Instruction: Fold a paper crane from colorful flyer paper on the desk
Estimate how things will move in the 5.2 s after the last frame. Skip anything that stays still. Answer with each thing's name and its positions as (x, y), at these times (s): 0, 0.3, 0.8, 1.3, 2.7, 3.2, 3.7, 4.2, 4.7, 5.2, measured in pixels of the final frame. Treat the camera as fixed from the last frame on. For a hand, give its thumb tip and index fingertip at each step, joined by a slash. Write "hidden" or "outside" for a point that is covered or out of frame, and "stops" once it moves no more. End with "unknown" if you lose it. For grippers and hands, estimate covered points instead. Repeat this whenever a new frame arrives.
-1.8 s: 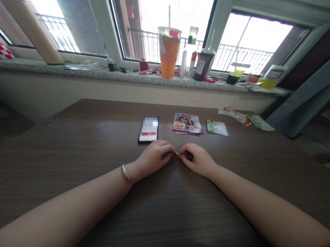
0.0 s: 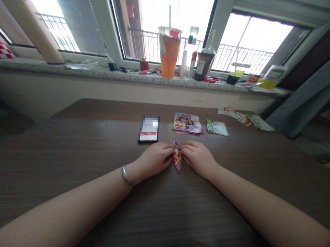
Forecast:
right hand: (181, 155)/(178, 153) (180, 156)/(178, 155) (180, 157)/(180, 158) (182, 157)/(181, 158) (182, 159)/(181, 161) (180, 158)/(180, 159) (179, 155)/(180, 157) (179, 156)/(181, 155) stops

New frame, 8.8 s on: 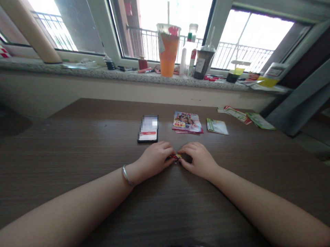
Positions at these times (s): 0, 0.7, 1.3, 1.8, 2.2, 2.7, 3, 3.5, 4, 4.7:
right hand: (181, 159)/(179, 155) (180, 159)/(181, 157) (182, 160)/(182, 161) (182, 160)/(182, 162) (183, 156)/(183, 157) (183, 154)/(181, 152) (183, 154)/(181, 154) (182, 155)/(180, 155) (183, 157)/(180, 157) (181, 160)/(180, 158)

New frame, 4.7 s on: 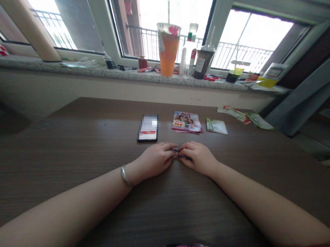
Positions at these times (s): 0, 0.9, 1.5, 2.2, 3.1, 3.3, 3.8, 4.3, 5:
colorful folded flyer paper crane: (176, 154) (178, 158) (178, 157) (174, 148) (176, 153) (176, 155) (174, 163) (174, 150) (177, 148)
left hand: (173, 158)/(177, 156) (177, 157)/(173, 159) (176, 157)/(174, 159) (176, 152)/(178, 151) (177, 157)/(177, 162) (178, 159)/(176, 164) (177, 155)/(171, 166) (179, 156)/(176, 157) (177, 151)/(175, 155)
right hand: (181, 159)/(180, 157) (183, 161)/(181, 159) (182, 158)/(185, 163) (183, 152)/(183, 156) (178, 161)/(185, 166) (179, 162)/(184, 167) (178, 166)/(186, 169) (180, 155)/(182, 160) (179, 159)/(180, 154)

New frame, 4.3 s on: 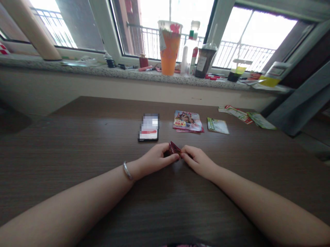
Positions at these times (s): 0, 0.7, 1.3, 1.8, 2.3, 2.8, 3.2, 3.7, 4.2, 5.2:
colorful folded flyer paper crane: (175, 150) (178, 147) (177, 149) (177, 151) (179, 152) (180, 156) (180, 157) (180, 151) stops
left hand: (180, 156)/(177, 157) (178, 151)/(176, 155) (178, 154)/(178, 148) (176, 155)/(177, 154) (174, 153)/(179, 148) (179, 154)/(180, 154) (179, 153)/(180, 154) (178, 150)/(180, 151) (179, 153)/(181, 155) (177, 151)/(183, 153)
right hand: (182, 155)/(183, 160) (180, 159)/(181, 154) (183, 155)/(181, 152) (183, 155)/(183, 155) (186, 152)/(187, 151) (181, 156)/(183, 152) (183, 156)/(182, 156) (185, 154)/(182, 153) (184, 155)/(182, 156) (185, 152)/(184, 148)

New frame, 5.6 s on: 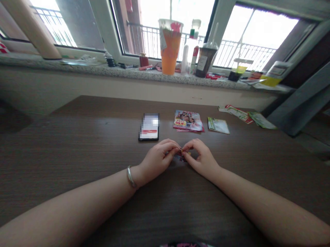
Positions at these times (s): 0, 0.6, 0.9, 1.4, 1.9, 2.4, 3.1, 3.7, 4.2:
left hand: (178, 150)/(181, 154) (182, 155)/(182, 153) (181, 152)/(181, 151) (183, 160)/(181, 154) (182, 161)/(178, 158) (183, 160)/(179, 160) (182, 159)/(180, 156) (182, 155)/(180, 156) (182, 161)/(180, 157)
right hand: (184, 153)/(184, 153) (183, 148)/(185, 146) (180, 153)/(182, 150) (182, 152)/(184, 154) (182, 153)/(184, 154) (183, 151)/(184, 150) (184, 154)/(185, 152) (183, 153)/(186, 152) (186, 155)/(189, 152)

